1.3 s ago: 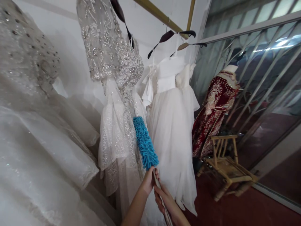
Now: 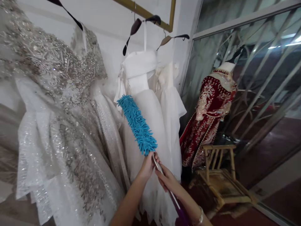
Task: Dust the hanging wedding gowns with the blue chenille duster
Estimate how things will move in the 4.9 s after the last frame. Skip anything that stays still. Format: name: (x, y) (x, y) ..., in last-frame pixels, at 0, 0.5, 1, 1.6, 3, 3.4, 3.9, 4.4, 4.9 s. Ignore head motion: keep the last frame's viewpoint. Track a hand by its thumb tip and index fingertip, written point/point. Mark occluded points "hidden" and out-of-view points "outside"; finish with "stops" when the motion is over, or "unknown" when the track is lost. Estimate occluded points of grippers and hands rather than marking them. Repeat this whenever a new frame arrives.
blue chenille duster: (145, 139) (142, 126) (144, 133) (146, 149) (144, 146) (145, 122) (141, 142) (141, 142) (142, 132)
left hand: (155, 149)/(155, 155) (153, 132)/(151, 139) (153, 135)/(153, 141) (155, 148)/(155, 157) (154, 149)/(154, 156) (157, 128)/(155, 134) (150, 144)/(149, 149) (150, 145)/(148, 149) (152, 136)/(150, 141)

